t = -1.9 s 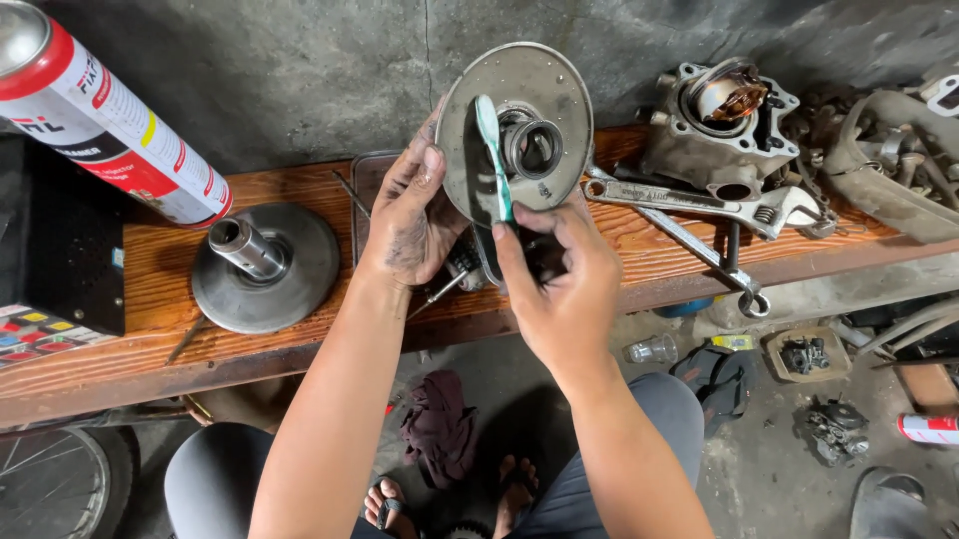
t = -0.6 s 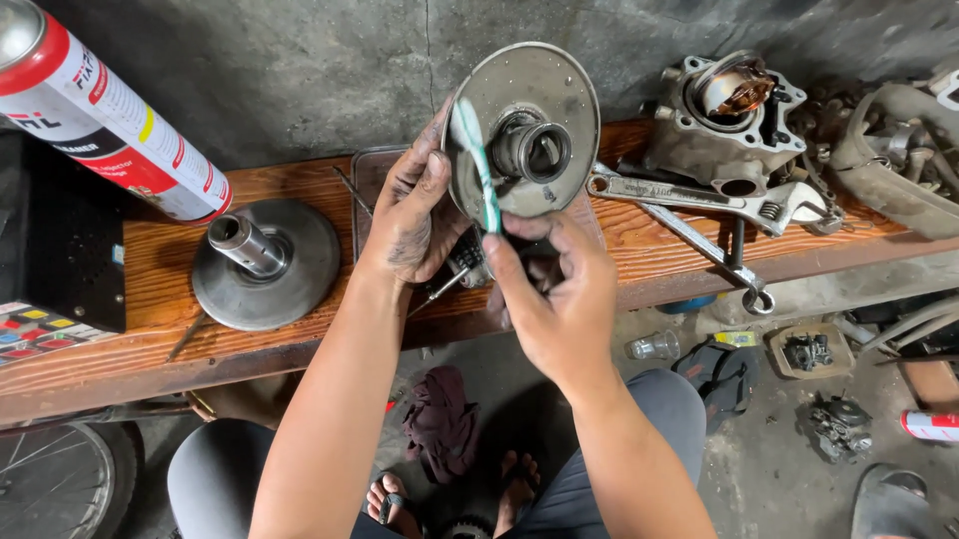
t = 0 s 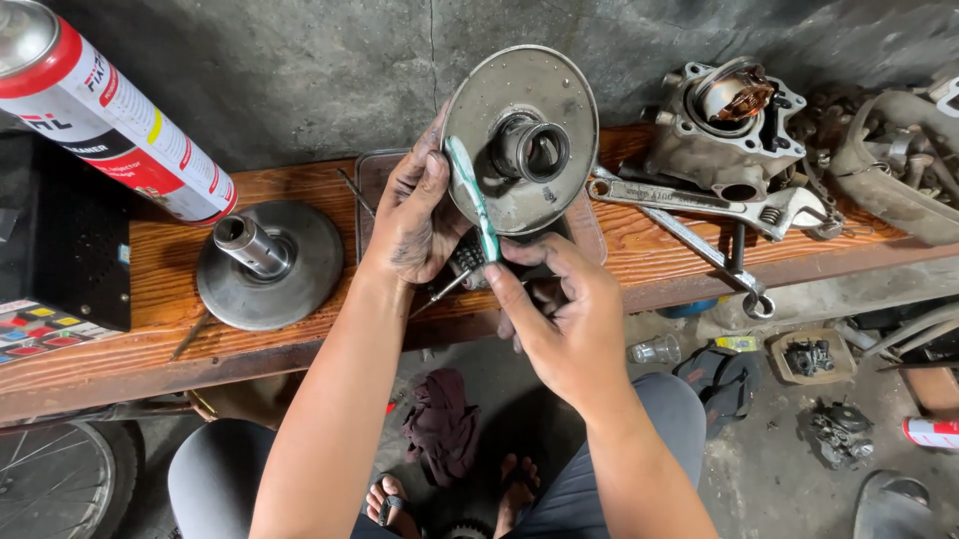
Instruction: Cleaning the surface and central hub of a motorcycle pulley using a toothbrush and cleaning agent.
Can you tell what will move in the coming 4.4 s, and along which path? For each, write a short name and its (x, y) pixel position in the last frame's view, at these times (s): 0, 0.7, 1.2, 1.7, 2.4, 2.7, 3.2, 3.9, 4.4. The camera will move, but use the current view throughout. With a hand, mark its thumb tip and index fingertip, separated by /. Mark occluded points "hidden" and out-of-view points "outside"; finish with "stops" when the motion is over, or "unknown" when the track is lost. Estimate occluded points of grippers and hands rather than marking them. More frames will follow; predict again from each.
round metal pulley half with wide slotted hub: (521, 139) (513, 134) (496, 120) (497, 122) (491, 123) (487, 119) (500, 124) (502, 125) (516, 141)
green and white toothbrush: (485, 225) (564, 262) (587, 239) (568, 237) (487, 198) (482, 238) (486, 177) (467, 203) (480, 186)
left hand: (438, 159)/(452, 108) (430, 156)/(449, 106) (415, 143)/(432, 94) (408, 144)/(421, 98) (411, 142)/(421, 93) (410, 141)/(422, 95) (423, 150)/(435, 102) (417, 147)/(433, 99) (424, 151)/(447, 111)
right hand: (494, 270)/(498, 258) (578, 296)/(583, 269) (605, 263)/(610, 244) (581, 254)/(586, 244) (495, 227)/(504, 230) (488, 277)/(504, 276) (481, 219)/(499, 221) (464, 247)/(474, 249) (476, 230)/(489, 230)

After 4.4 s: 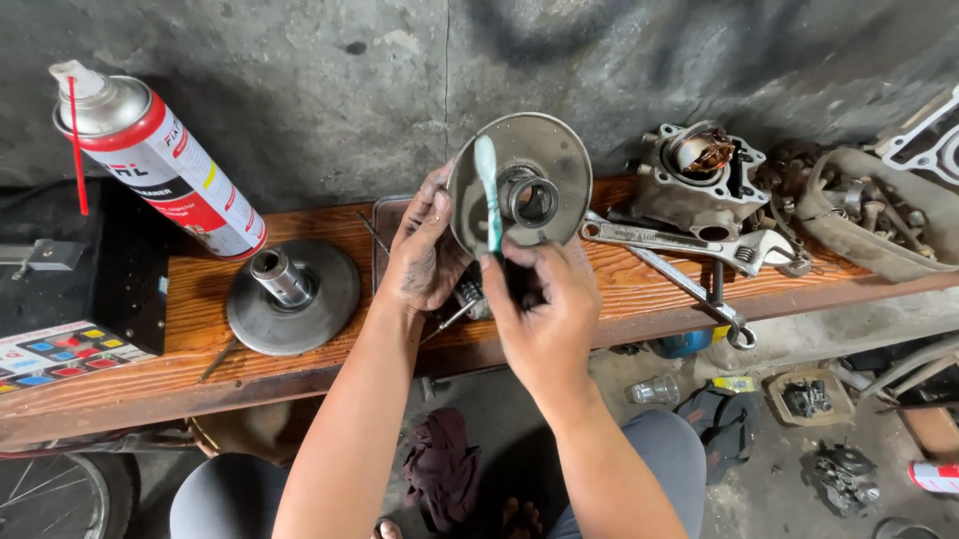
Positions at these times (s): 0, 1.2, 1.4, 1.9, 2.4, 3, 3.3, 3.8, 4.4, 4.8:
round metal pulley half with wide slotted hub: (520, 186) (511, 181) (510, 179) (507, 178) (505, 178) (509, 178) (504, 176) (489, 165) (488, 167) (500, 172)
green and white toothbrush: (494, 219) (550, 288) (534, 295) (483, 248) (553, 280) (531, 288) (567, 265) (612, 241) (551, 259) (600, 251)
left hand: (444, 193)/(462, 162) (429, 193)/(446, 158) (430, 191)/(446, 154) (426, 190)/(442, 150) (429, 189)/(443, 153) (434, 191)/(447, 156) (430, 193)/(442, 155) (416, 183)/(428, 145) (417, 186)/(425, 150) (437, 197)/(439, 161)
right hand: (490, 254)/(501, 254) (553, 317)/(565, 314) (533, 323)/(545, 317) (491, 279)/(501, 275) (561, 302)/(571, 296) (536, 310)/(546, 306) (574, 294)/(587, 288) (627, 274)/(631, 253) (570, 281)/(576, 276) (608, 290)/(620, 260)

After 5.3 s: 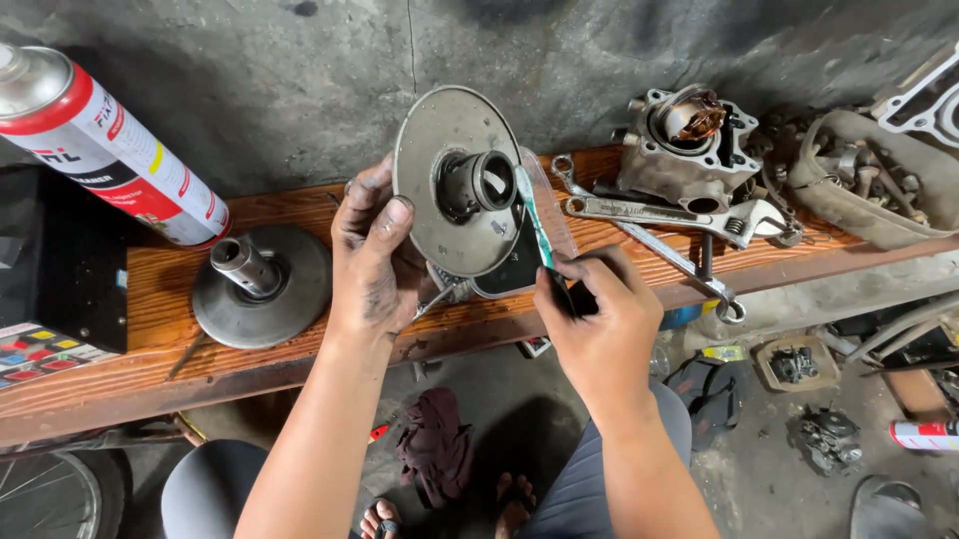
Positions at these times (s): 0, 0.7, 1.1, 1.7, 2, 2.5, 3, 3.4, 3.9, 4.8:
round metal pulley half with wide slotted hub: (460, 181) (446, 201) (449, 202) (456, 220) (437, 206) (428, 197) (410, 183) (410, 185) (443, 202) (451, 210)
green and white toothbrush: (541, 237) (534, 246) (536, 228) (515, 210) (541, 241) (563, 196) (510, 215) (517, 215) (540, 243) (553, 230)
left hand: (400, 200)/(396, 167) (370, 204)/(383, 199) (365, 191)/(384, 193) (378, 186)/(395, 209) (353, 177)/(378, 197) (342, 175)/(370, 183) (329, 179)/(346, 169) (331, 181)/(348, 165) (400, 232)/(398, 203) (368, 193)/(380, 213)
right hand: (549, 264)/(557, 270) (540, 271)/(550, 276) (543, 253)/(552, 257) (527, 233)/(536, 239) (554, 261)/(564, 266) (566, 230)/(583, 223) (520, 229)/(529, 224) (524, 234)/(531, 222) (552, 266)/(556, 254) (566, 253)/(570, 243)

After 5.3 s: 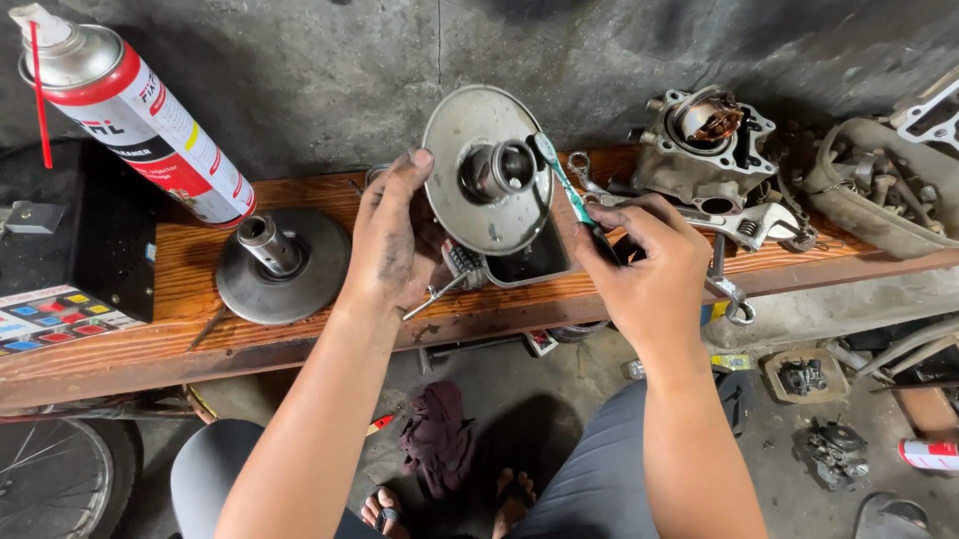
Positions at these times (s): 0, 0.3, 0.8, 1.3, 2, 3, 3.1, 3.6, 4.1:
round metal pulley half with wide slotted hub: (489, 169) (485, 124) (486, 126) (490, 180) (484, 186) (466, 165) (450, 164) (438, 164) (454, 164)
green and white toothbrush: (574, 199) (582, 176) (576, 182) (569, 193) (557, 186) (597, 193) (574, 206) (531, 215) (568, 213)
left hand: (425, 153)/(436, 167) (402, 97)/(419, 103) (414, 98)/(441, 103) (427, 147)/(439, 167) (413, 148)/(434, 174) (374, 149)/(407, 162) (355, 136)/(397, 146) (366, 161)/(379, 171) (377, 144)/(404, 152)
right hand: (583, 223)/(591, 208) (592, 219)/(604, 192) (587, 222)/(598, 196) (577, 216)/(584, 203) (566, 210)/(572, 209) (596, 223)/(608, 213) (579, 234)/(587, 226) (537, 230)/(541, 219) (579, 238)/(582, 225)

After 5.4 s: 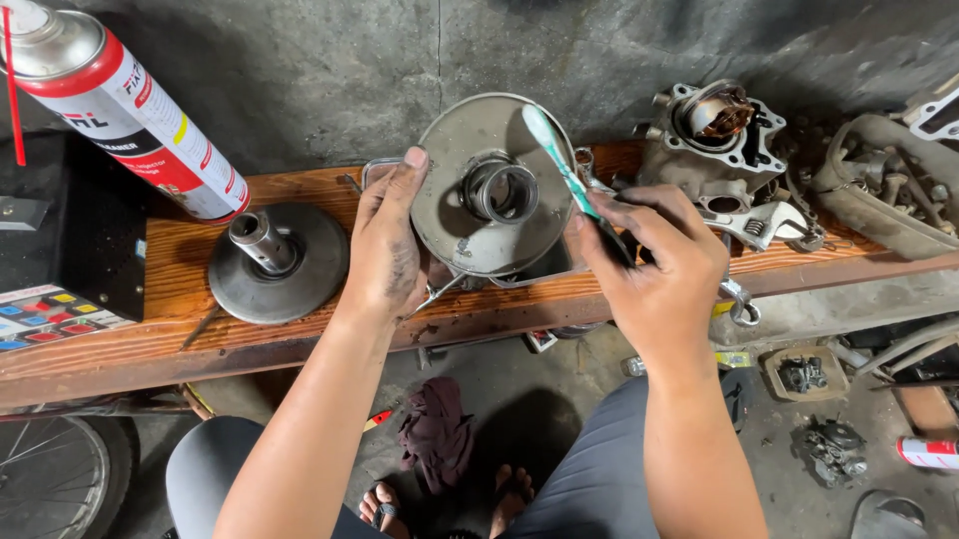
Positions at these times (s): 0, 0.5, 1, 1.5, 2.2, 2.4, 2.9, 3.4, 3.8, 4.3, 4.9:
round metal pulley half with wide slotted hub: (493, 184) (507, 189) (465, 174) (468, 170) (491, 154) (493, 153) (499, 155) (491, 155) (491, 154) (489, 154) (483, 153)
green and white toothbrush: (574, 183) (551, 181) (550, 221) (546, 220) (561, 243) (542, 235) (538, 222) (526, 229) (523, 232) (527, 230) (550, 243)
left hand: (403, 154)/(429, 180) (422, 152)/(442, 183) (412, 170)/(421, 142) (435, 193)/(430, 148) (458, 156)/(460, 121) (463, 160)/(463, 128) (464, 157)/(469, 124) (452, 157)/(455, 122) (458, 154)/(456, 120) (459, 153)/(454, 121) (453, 157)/(447, 126)
right hand: (590, 203)/(592, 198) (566, 202)/(568, 194) (559, 233)/(567, 227) (561, 244)/(562, 230) (570, 278)/(580, 264) (554, 261)/(550, 256) (546, 250)/(549, 247) (533, 263)/(543, 251) (534, 263)/(536, 254) (537, 265)/(543, 256) (568, 281)/(574, 264)

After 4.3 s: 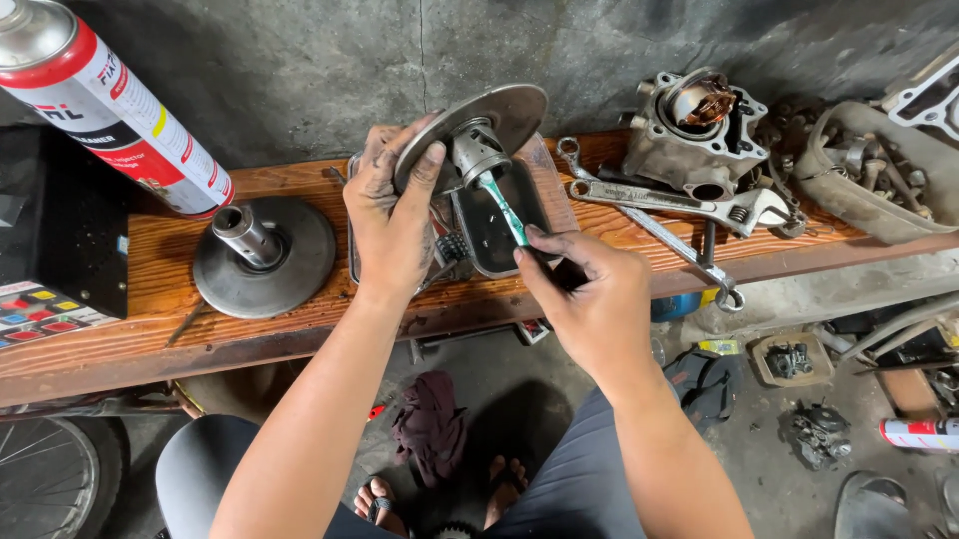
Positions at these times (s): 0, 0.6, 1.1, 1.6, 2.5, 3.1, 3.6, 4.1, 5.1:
round metal pulley half with wide slotted hub: (470, 142) (464, 141) (445, 133) (451, 144) (466, 164) (461, 158) (471, 155) (482, 149) (441, 119)
green and white toothbrush: (511, 219) (535, 232) (509, 202) (548, 228) (495, 245) (490, 235) (514, 238) (523, 230) (572, 234)
left hand: (439, 142)/(433, 109) (433, 146)/(426, 114) (401, 143)/(383, 113) (409, 150)/(388, 120) (418, 164)/(402, 147) (412, 155)/(393, 150) (438, 162)/(421, 142) (433, 169)/(441, 111) (412, 140)/(378, 121)
right hand: (522, 254)/(528, 245) (554, 269)/(559, 252) (512, 221)/(517, 213) (563, 263)/(569, 245) (501, 266)/(503, 246) (500, 271)/(504, 251) (516, 265)/(528, 241) (529, 257)/(533, 230) (584, 264)/(589, 238)

